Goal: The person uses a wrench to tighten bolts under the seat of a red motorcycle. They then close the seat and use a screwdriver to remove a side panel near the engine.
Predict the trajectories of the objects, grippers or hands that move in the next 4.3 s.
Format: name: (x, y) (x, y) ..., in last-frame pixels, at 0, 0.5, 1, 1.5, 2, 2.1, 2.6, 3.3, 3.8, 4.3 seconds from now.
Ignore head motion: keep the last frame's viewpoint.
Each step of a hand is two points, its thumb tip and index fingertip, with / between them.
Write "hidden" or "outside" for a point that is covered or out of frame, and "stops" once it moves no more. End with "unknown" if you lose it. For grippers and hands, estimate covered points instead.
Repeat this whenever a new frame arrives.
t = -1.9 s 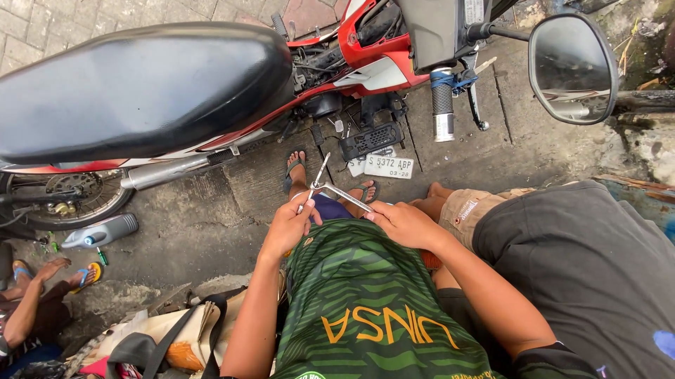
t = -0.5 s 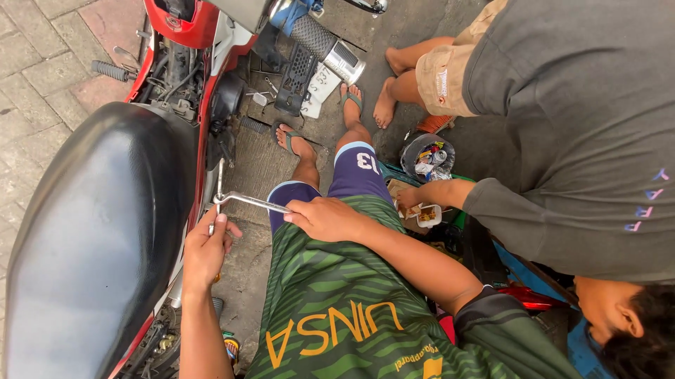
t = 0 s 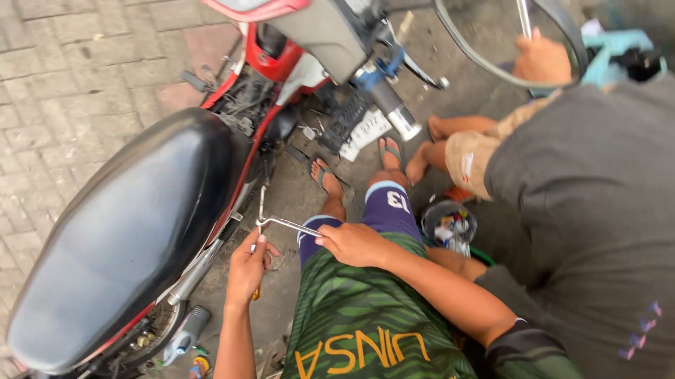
yellow-handled screwdriver bunched with a small wrench: (259, 232) (310, 226) (329, 218) (272, 222) (268, 241) (285, 256) (358, 282) (339, 239) (302, 169) (283, 150)
long chrome offset ring wrench: (298, 227) (347, 213) (362, 202) (306, 204) (363, 156) (383, 151) (428, 140) (373, 140) (311, 135) (291, 107)
left hand: (261, 237)/(268, 223) (315, 234)/(314, 217) (332, 225)/(335, 209) (271, 234)/(278, 219) (275, 251)/(275, 235) (293, 263)/(290, 247) (365, 284)/(359, 272) (347, 245)/(343, 234) (304, 166)/(305, 161) (284, 147)/(280, 141)
right hand: (321, 240)/(324, 244) (370, 219)/(379, 221) (385, 207)/(395, 207) (324, 215)/(331, 212) (382, 163)/(387, 165) (399, 156)/(407, 153) (446, 143)/(454, 134) (390, 141)/(395, 137) (324, 135)/(319, 140) (306, 110)/(299, 111)

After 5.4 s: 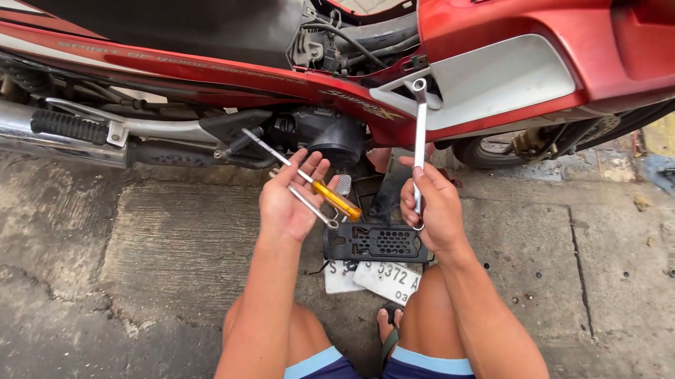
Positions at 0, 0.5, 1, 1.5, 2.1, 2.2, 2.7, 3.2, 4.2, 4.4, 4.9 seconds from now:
yellow-handled screwdriver bunched with a small wrench: (306, 179) (314, 195) (323, 214) (306, 215) (303, 218) (289, 212) (278, 209) (250, 204) (261, 187) (240, 193) (270, 189)
long chrome offset ring wrench: (420, 147) (353, 199) (337, 206) (321, 216) (299, 229) (289, 227) (284, 234) (260, 224) (265, 202) (245, 205) (271, 201)
dusty black plastic panel with round holes: (391, 192) (391, 192) (391, 192) (391, 192) (391, 192) (391, 192) (391, 192) (391, 192) (391, 192) (406, 184) (414, 185)
left hand: (294, 163)/(304, 151) (309, 180)/(318, 174) (321, 198)/(330, 186) (298, 186)/(308, 187) (294, 183)/(307, 194) (280, 182)/(294, 188) (280, 205)/(281, 182) (236, 185)/(250, 177) (245, 163)/(254, 162) (225, 169)/(233, 167) (255, 166)/(262, 165)
right hand: (418, 170)/(402, 158) (360, 230)/(357, 202) (344, 257)/(341, 210) (337, 251)/(332, 221) (346, 264)/(338, 243) (350, 261)/(343, 241) (368, 272)/(364, 242) (384, 266)/(383, 234) (398, 200)/(406, 183) (398, 189)/(406, 177) (375, 186)/(378, 180)

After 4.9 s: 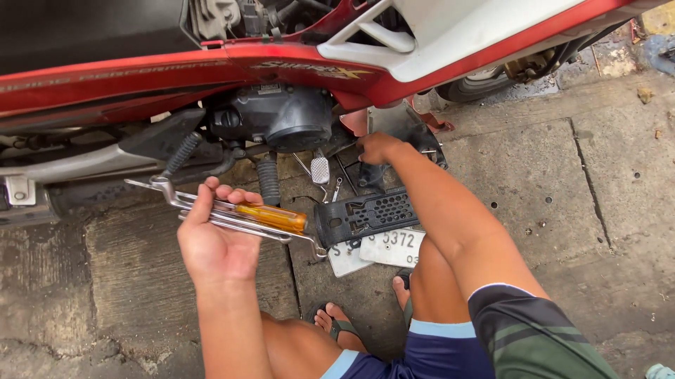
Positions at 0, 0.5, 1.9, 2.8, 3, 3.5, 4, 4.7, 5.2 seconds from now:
yellow-handled screwdriver bunched with a small wrench: (232, 208) (241, 199) (243, 229) (219, 233) (221, 238) (263, 230) (289, 212) (203, 192) (224, 175)
long chrome offset ring wrench: (238, 222) (249, 213) (254, 243) (232, 244) (234, 247) (259, 249) (286, 229) (213, 213) (236, 194)
curved black plastic center cover: (340, 139) (340, 139) (335, 152) (338, 180) (342, 183) (379, 195) (376, 203) (260, 129) outside
dusty black plastic panel with round holes: (401, 142) (392, 140) (406, 186) stops
left hand: (204, 186)/(213, 182) (218, 176)/(226, 171) (217, 205)/(225, 199) (192, 213)/(201, 205) (195, 210)/(203, 205) (302, 224)/(299, 213) (316, 226)/(314, 221) (218, 165)/(224, 176) (217, 143)/(241, 135)
right hand: (359, 155)/(360, 146) (410, 127)/(421, 120) (362, 159)/(360, 159) (366, 160)/(360, 160) (373, 164)/(361, 162) (382, 155)/(373, 161) (374, 137)/(363, 149) (384, 121)/(361, 83) outside

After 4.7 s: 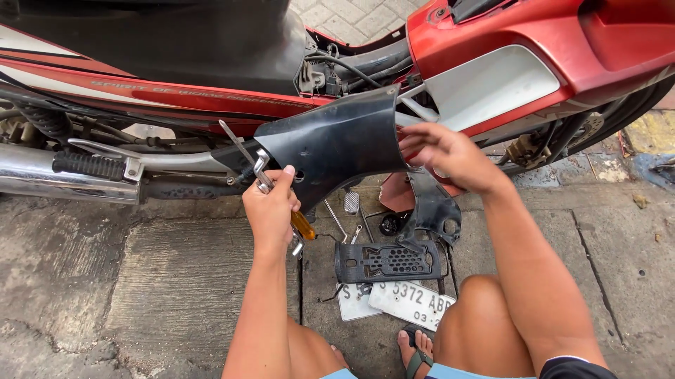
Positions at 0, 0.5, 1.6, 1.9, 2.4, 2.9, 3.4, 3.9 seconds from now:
yellow-handled screwdriver bunched with a small wrench: (274, 187) (293, 177) (324, 180) (320, 180) (321, 179) (322, 179) stops
long chrome offset ring wrench: (276, 205) (298, 193) (325, 192) stops
curved black plastic center cover: (335, 142) (400, 77) (362, 61) (360, 57) (352, 61) (351, 65) (349, 68) (348, 70)
left hand: (290, 171)/(293, 179) (296, 153)/(313, 152) (325, 158)/(337, 161) (322, 159)/(335, 163) (322, 160)/(334, 163) (324, 160)/(337, 165) stops
right hand: (416, 155)/(401, 132) (458, 68)/(462, 77) (404, 28)/(425, 38) (405, 26)/(422, 36) (397, 33)/(409, 30) (391, 44)/(414, 45) (378, 64)/(395, 52) (395, 110)/(371, 41)

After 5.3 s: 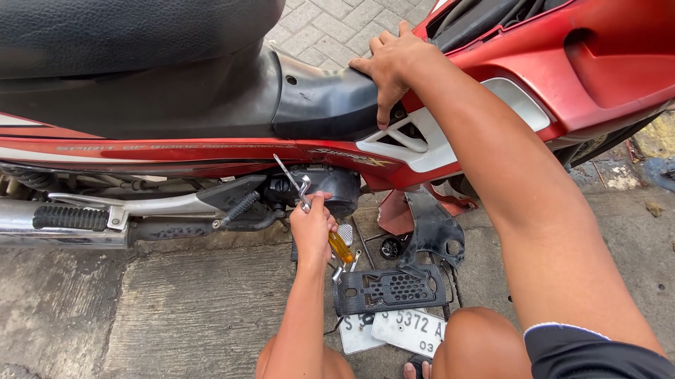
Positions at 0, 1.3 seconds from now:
right hand: (379, 132)/(349, 62) (295, 131)/(271, 97)

